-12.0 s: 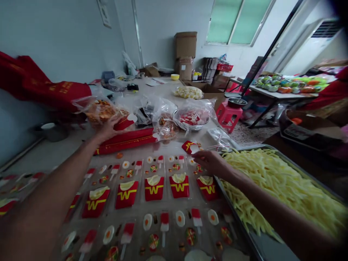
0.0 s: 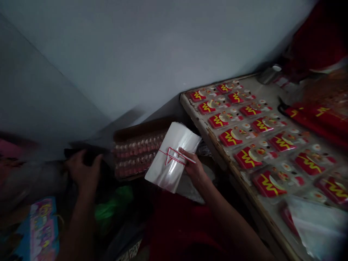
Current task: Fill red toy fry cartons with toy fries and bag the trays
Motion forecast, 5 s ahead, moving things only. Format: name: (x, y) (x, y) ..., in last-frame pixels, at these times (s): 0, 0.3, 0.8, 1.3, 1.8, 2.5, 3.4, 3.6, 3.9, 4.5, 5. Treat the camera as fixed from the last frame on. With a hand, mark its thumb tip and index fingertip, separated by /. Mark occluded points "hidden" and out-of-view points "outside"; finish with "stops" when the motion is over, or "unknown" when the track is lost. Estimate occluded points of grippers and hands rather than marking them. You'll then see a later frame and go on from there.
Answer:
bundle of clear bags tied with red string: (172, 157) (183, 167) (250, 227) (258, 220) (283, 173) (337, 202) outside outside outside outside outside
left hand: (107, 150)/(98, 146) (191, 171)/(189, 158) outside/(277, 233) (314, 256)/(291, 229) outside/(320, 176) outside outside outside outside outside outside
right hand: (180, 150)/(178, 150) (195, 159)/(189, 154) (307, 243)/(271, 210) (324, 234)/(290, 206) outside/(309, 216) outside outside outside outside outside outside

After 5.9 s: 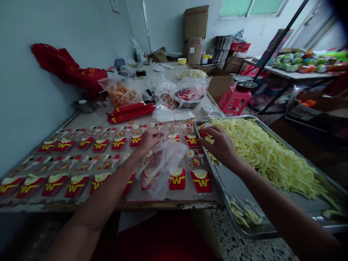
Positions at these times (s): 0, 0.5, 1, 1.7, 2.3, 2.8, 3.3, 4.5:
clear plastic bag: (155, 159) (129, 172) (94, 228) outside outside outside outside (73, 190)
clear blister tray with fry carton and toy food: (80, 177) (80, 177) (80, 177) (80, 177) (88, 174) (73, 176) (79, 179) (102, 179)
left hand: (165, 135)/(164, 138) (132, 163)/(130, 158) (98, 202)/(96, 204) (32, 245)/(32, 250) (42, 240)/(39, 248) (44, 243)/(39, 248) (43, 242)/(37, 246) (79, 177)/(86, 161)
right hand: (198, 139)/(198, 133) (126, 155)/(124, 139) (108, 197)/(108, 180) (81, 182)/(81, 181) (95, 180)/(69, 184) (80, 186)/(48, 180) (85, 189)/(53, 180) (92, 195)/(89, 169)

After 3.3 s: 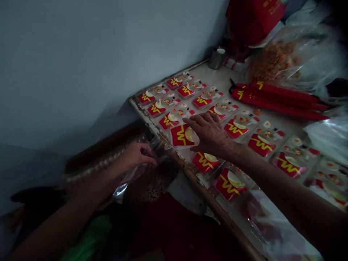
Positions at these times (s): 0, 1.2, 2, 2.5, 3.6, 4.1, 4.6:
clear plastic bag: (139, 171) (197, 147) (217, 154) (218, 156) (213, 156) (205, 150) (203, 152)
clear blister tray with fry carton and toy food: (193, 135) (222, 160) (225, 157) (227, 160) (216, 158) (208, 151) (205, 153)
left hand: (157, 162)/(152, 159) (218, 147)/(233, 135) (218, 152)/(216, 149) (228, 155)/(227, 156) (219, 154)/(222, 156) (209, 151)/(210, 149) (203, 158)/(212, 149)
right hand: (191, 147)/(182, 121) (210, 170)/(222, 142) (231, 183)/(249, 170) (239, 187)/(260, 175) (254, 179)/(245, 180) (253, 177)/(249, 180) (252, 174)/(250, 179)

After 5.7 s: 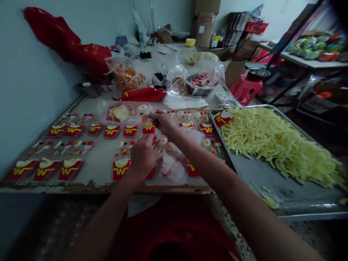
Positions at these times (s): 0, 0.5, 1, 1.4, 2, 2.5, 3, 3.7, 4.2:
clear plastic bag: (126, 112) (137, 119) (146, 125) stops
clear blister tray with fry carton and toy food: (128, 113) (138, 119) (146, 124) stops
clear plastic bag: (171, 156) (171, 151) (127, 162) (38, 242) (46, 245) (50, 238) (48, 242) (43, 243) (63, 219)
clear blister tray with fry carton and toy food: (76, 160) (76, 160) (76, 160) (71, 163) (82, 158) (66, 165) (84, 161) (104, 167) (114, 168)
left hand: (158, 138)/(156, 138) (175, 133)/(171, 135) (121, 143)/(126, 140) (49, 212)/(53, 214) (59, 213)/(55, 220) (65, 215)/(59, 220) (65, 213)/(60, 218) (66, 204)/(73, 191) (81, 194)/(90, 183)

